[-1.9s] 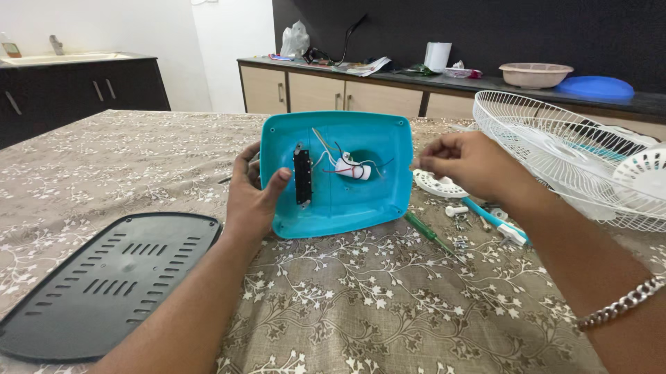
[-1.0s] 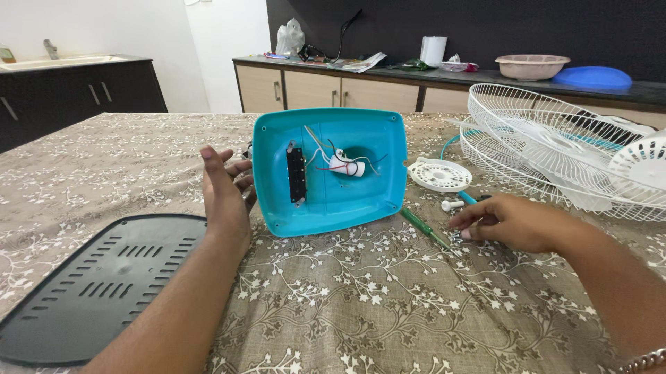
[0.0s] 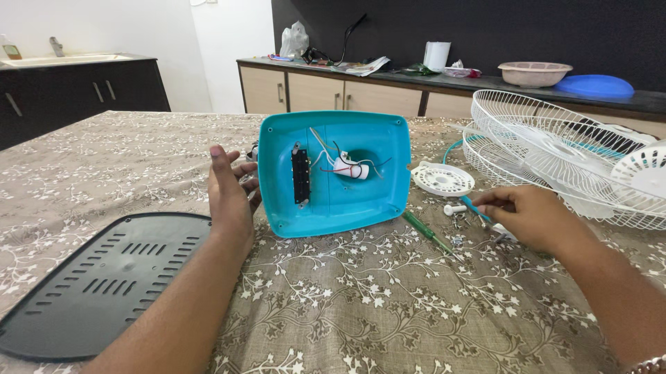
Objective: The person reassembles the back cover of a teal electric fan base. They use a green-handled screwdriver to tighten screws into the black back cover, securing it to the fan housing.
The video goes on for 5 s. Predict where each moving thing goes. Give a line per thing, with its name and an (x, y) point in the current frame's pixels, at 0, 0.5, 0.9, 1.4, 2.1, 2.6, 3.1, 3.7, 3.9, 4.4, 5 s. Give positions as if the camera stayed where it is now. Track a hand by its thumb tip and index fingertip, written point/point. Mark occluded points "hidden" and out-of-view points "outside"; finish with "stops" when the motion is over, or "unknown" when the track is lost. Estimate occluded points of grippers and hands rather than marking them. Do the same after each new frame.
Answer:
left hand: (211, 150)/(239, 154) (212, 151)/(240, 156) (211, 151)/(239, 156) (211, 153)/(239, 156) (209, 152)/(238, 157) (211, 150)/(239, 155) (216, 152)/(239, 156) (220, 152)/(240, 156) (222, 151)/(240, 156) (226, 154)/(239, 158) (229, 152)/(239, 159)
right hand: (481, 211)/(475, 206) (483, 220)/(475, 214) (462, 224)/(464, 217) (463, 220)/(463, 214) (469, 233)/(465, 231) (468, 226)/(471, 222) (458, 230)/(461, 224) (481, 224)/(473, 223) (475, 235)/(471, 227) (468, 215)/(470, 221) (467, 208)/(470, 219)

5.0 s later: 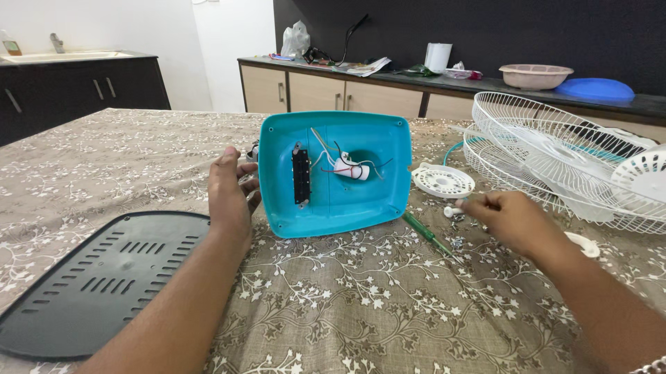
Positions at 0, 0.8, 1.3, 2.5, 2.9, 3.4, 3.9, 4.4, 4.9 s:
small metal screw: (459, 203) (449, 225) (430, 205) (317, 158) (295, 154) (291, 149) (289, 147) (297, 149) (299, 150)
left hand: (229, 151)/(239, 157) (235, 152)/(238, 155) (236, 152)/(238, 155) (301, 165)/(281, 136) (296, 168)/(283, 143) (298, 166)/(285, 145) (295, 165)/(283, 144) (301, 158)/(287, 144) (300, 155)/(290, 147)
right hand: (466, 210)/(469, 221) (451, 226)/(460, 228) (433, 209)/(438, 213) (324, 157)/(326, 156) (302, 152)/(300, 153) (295, 145)/(295, 147) (293, 146)/(306, 145) (313, 151)/(327, 154) (385, 167)/(399, 169)

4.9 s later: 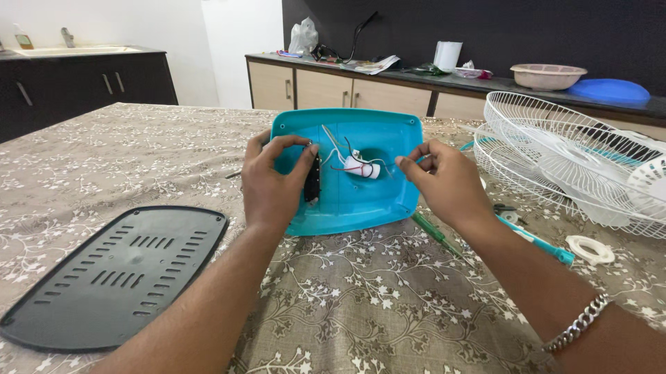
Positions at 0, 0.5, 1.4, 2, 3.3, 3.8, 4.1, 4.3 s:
green-handled screwdriver: (437, 235) (425, 222) (347, 127) (321, 152) (311, 154) stops
right hand: (399, 162)/(412, 165) (420, 237)/(432, 224) (343, 139)/(349, 116) (317, 162)/(321, 142) (305, 166)/(285, 143) (319, 163)/(299, 131) (316, 158)/(298, 127) (313, 154)/(290, 131)

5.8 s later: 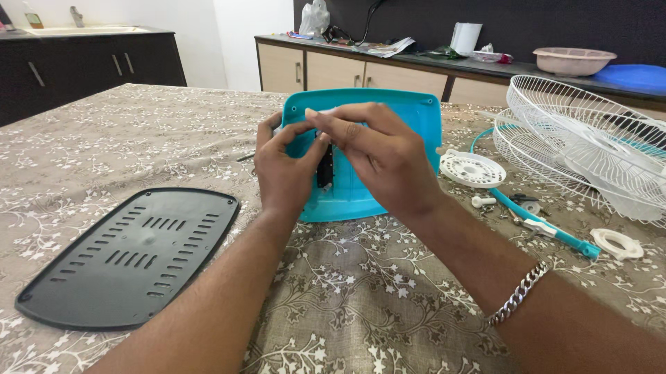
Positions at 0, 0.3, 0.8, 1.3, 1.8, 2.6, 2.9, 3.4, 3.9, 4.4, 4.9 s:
green-handled screwdriver: (331, 134) (330, 134) (329, 134) (329, 137) (330, 135) (334, 138) (363, 115) (414, 180) (400, 223) (387, 181) (355, 185)
small metal screw: hidden hidden hidden hidden hidden hidden hidden hidden (382, 239) (359, 186) (330, 188)
left hand: (325, 137)/(313, 123) (327, 138)/(315, 122) (325, 140)/(313, 117) (329, 147)/(317, 124) (329, 146)/(318, 123) (327, 147)/(317, 124) (336, 146)/(321, 122) (339, 158)/(285, 100) (324, 166)/(315, 152) (330, 175)/(313, 151) (327, 175)/(314, 152)
right hand: (328, 136)/(307, 107) (336, 141)/(317, 109) (328, 143)/(306, 115) (326, 154)/(302, 137) (328, 144)/(318, 114) (316, 147)/(330, 128) (338, 122)/(360, 114) (389, 190)/(389, 194) (388, 237)/(382, 232) (363, 189)/(364, 186) (336, 192)/(336, 190)

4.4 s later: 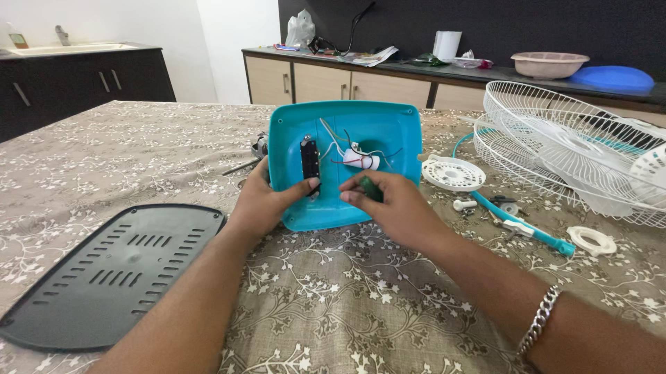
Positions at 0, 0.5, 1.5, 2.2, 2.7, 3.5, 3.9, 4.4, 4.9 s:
green-handled screwdriver: (368, 188) (338, 193) (335, 198) (334, 199) (334, 196) (336, 201) stops
small metal screw: (341, 194) (314, 197) stops
right hand: (345, 198)/(347, 195) (320, 201)/(321, 199) (316, 201)/(321, 197) (315, 203)/(317, 194) (315, 200)/(322, 195) (317, 209)/(316, 196) stops

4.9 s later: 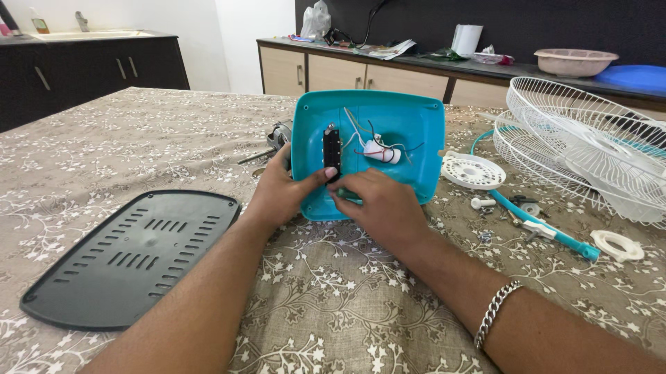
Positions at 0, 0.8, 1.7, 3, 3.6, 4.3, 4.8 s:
green-handled screwdriver: (349, 194) (348, 198) (350, 195) (354, 205) (347, 208) (342, 207) hidden
left hand: (331, 172)/(318, 148) (331, 170)/(318, 149) (324, 167)/(318, 151) (329, 206)/(324, 155) (325, 199)/(323, 178) (325, 200)/(325, 183) (315, 197)/(318, 178)
right hand: (332, 199)/(336, 189) (332, 204)/(331, 189) (331, 199)/(342, 193) (338, 212)/(355, 195) (332, 217)/(347, 198) (327, 215)/(341, 196) (331, 219)/(308, 197)

